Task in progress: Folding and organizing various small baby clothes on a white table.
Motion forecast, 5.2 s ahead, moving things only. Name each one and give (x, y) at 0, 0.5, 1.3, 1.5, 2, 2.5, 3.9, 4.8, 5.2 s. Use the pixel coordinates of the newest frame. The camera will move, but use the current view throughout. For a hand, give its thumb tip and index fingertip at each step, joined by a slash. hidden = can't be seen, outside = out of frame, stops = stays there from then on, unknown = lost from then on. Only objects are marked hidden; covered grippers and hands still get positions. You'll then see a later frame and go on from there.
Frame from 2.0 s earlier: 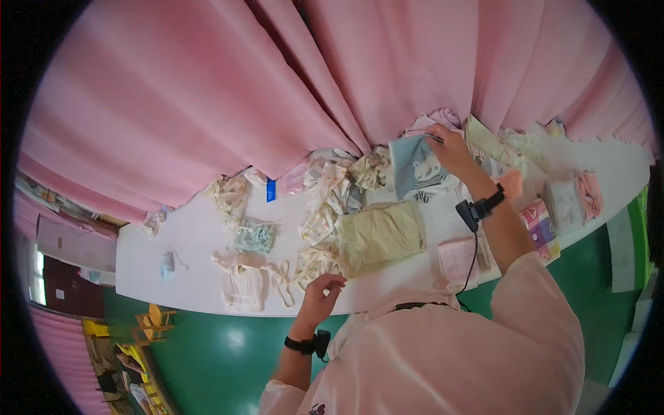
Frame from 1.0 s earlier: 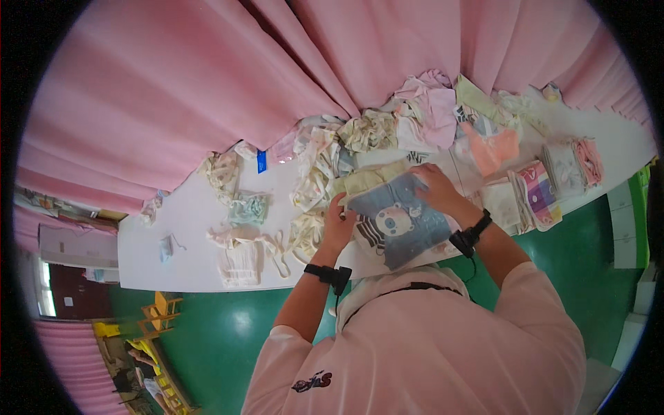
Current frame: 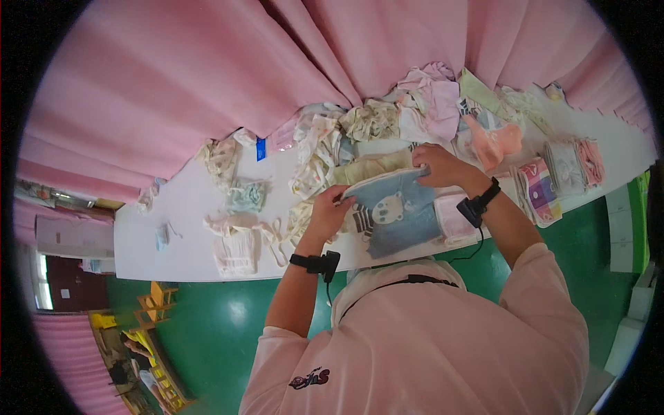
blue bear-print cloth: (394, 212) (373, 141) (378, 183) (373, 181) (373, 177) (377, 173) (392, 210) (389, 223) (389, 216)
left hand: (352, 200)/(350, 189) (309, 158)/(305, 149) (337, 208)/(333, 203) (330, 185)/(326, 185) (342, 194)/(335, 179) (386, 203)/(381, 179) (375, 207)/(382, 183) (368, 216)/(376, 208) (360, 218)/(361, 216)
right hand: (422, 182)/(420, 169) (428, 123)/(426, 111) (420, 181)/(421, 172) (406, 158)/(407, 153) (405, 163)/(414, 161) (406, 173)/(407, 170) (410, 196)/(399, 176) (406, 216)/(396, 211) (411, 204)/(413, 197)

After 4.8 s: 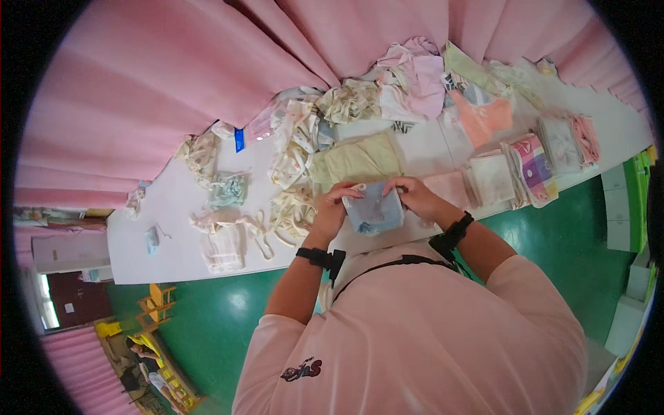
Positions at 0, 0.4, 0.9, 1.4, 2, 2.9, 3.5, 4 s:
blue bear-print cloth: (373, 209) (371, 198) (377, 200) (396, 198) (526, 176) (549, 175) (537, 192) (537, 192)
coral printed cloth: (482, 117) (482, 117) (482, 117) (482, 117) (482, 117) (482, 117) (480, 113) (450, 165)
left hand: (352, 201)/(360, 192) (345, 203)/(345, 200) (366, 214)/(357, 211) (373, 216)/(368, 200) (472, 186)/(460, 169) (448, 195)/(436, 181) (360, 218)/(356, 209) (441, 135)/(445, 105)
right hand: (393, 199)/(382, 194) (397, 185)/(399, 178) (395, 206)/(398, 200) (405, 215)/(409, 191) (493, 175)/(495, 162) (485, 162)/(489, 139) (495, 89)/(492, 86) (458, 135)/(451, 121)

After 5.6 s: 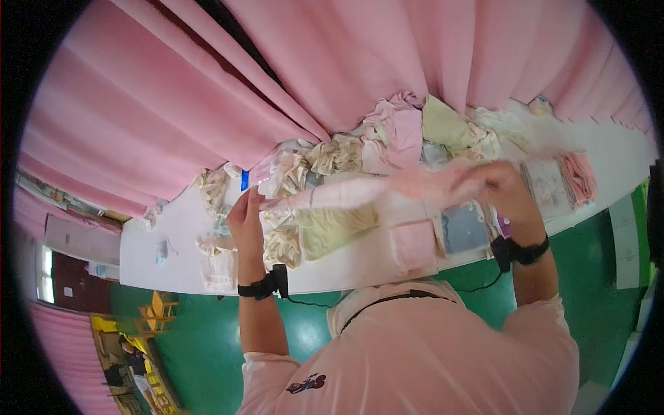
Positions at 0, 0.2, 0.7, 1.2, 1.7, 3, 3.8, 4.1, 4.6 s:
coral printed cloth: (389, 189) (354, 236) (395, 231) (411, 205) (394, 221) (348, 256) (346, 244) (348, 253) (345, 245)
left hand: (257, 196)/(252, 188) (287, 191)/(278, 164) (380, 204)/(374, 180) (384, 245)/(374, 230) (338, 231)/(335, 225) (291, 235)/(287, 224) (325, 282)/(324, 261) (328, 300)/(333, 282) (312, 259)/(310, 257)
right hand: (467, 194)/(458, 189) (444, 237)/(434, 234) (401, 207)/(394, 197) (420, 171)/(418, 166) (443, 176)/(440, 172) (397, 220)/(385, 202) (385, 277)/(375, 265) (387, 286)/(378, 277) (376, 245)/(373, 234)

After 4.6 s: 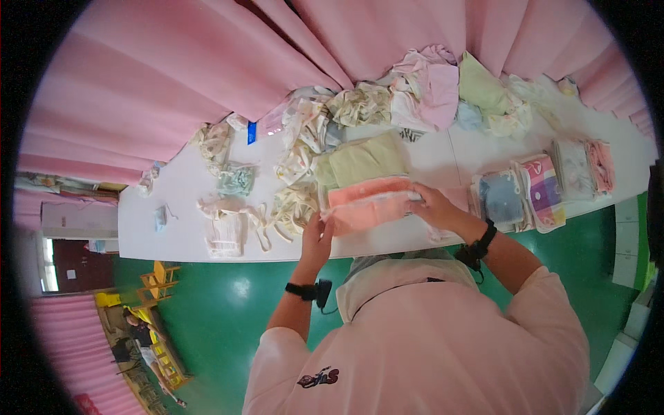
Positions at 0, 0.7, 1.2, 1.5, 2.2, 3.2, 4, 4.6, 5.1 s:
coral printed cloth: (370, 205) (366, 201) (363, 204) (367, 209) (369, 242) (363, 249) (359, 240) (373, 233) (436, 239)
left hand: (332, 221)/(329, 218) (332, 199)/(328, 197) (384, 226)/(385, 205) (386, 229)/(386, 207) (366, 261)/(370, 248) (361, 270)/(357, 251) (358, 262)/(366, 267) (363, 250)/(340, 226) (425, 246)/(415, 199)
right hand: (406, 207)/(402, 194) (400, 184)/(402, 174) (397, 193)/(405, 184) (397, 200)/(398, 196) (396, 234)/(379, 234) (386, 249)/(366, 240) (373, 239)/(375, 228) (389, 238)/(378, 206) (442, 236)/(432, 212)

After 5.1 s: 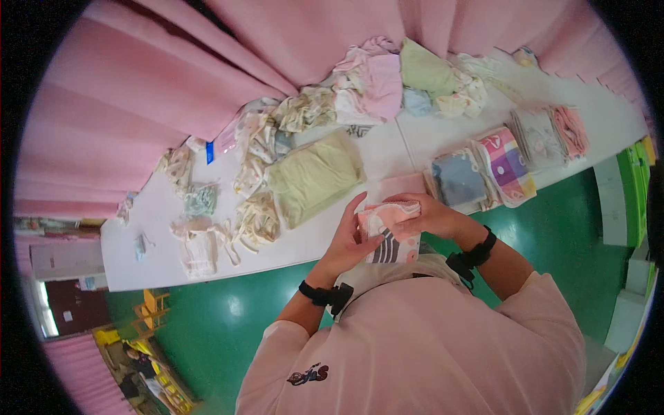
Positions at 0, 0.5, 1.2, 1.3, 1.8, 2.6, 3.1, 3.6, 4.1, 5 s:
coral printed cloth: (390, 230) (469, 177) (458, 176) stops
left hand: (383, 239)/(367, 194) (453, 194)/(442, 152) (433, 196)/(428, 158) (426, 195)/(422, 159) (331, 227)/(333, 215) (313, 243)/(305, 234) (313, 242)/(307, 235) (317, 240)/(311, 233) (273, 204)/(274, 199) (244, 113)/(240, 107)
right hand: (398, 226)/(387, 204) (468, 173)/(471, 152) (445, 180)/(448, 155) (438, 183)/(442, 158) (439, 184)/(441, 156) (426, 175)/(425, 150) (437, 187)/(439, 156) (436, 185)/(437, 153) (400, 179)/(388, 144) (391, 239)/(391, 214)

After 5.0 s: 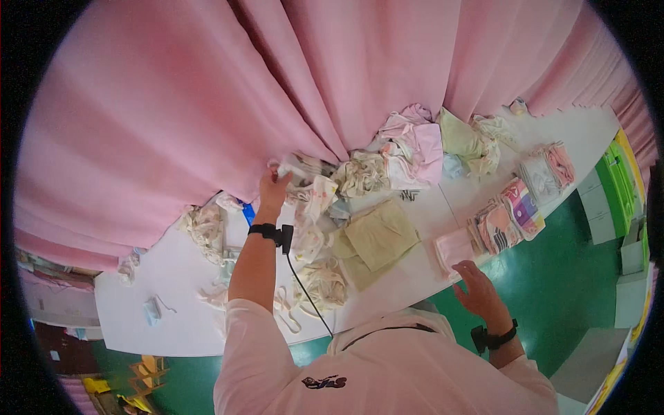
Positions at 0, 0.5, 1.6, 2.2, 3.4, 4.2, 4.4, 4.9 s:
white and gray patterned cloth: (304, 168) (347, 196) (380, 250) (372, 247) (413, 238) (492, 223) stops
left hand: (291, 176)/(284, 169) (336, 225)/(321, 212) (346, 246)/(325, 222) (369, 264)/(364, 256) (356, 268)/(342, 256) (358, 282)/(356, 275) (358, 281)/(356, 274) (353, 279)/(352, 273)
right hand: (457, 286)/(457, 266) (411, 249)/(403, 217) (429, 269)/(418, 266) (399, 250)/(395, 244) (428, 235)/(418, 217) (506, 219)/(507, 202) (505, 216)/(509, 200) (504, 209)/(503, 201)

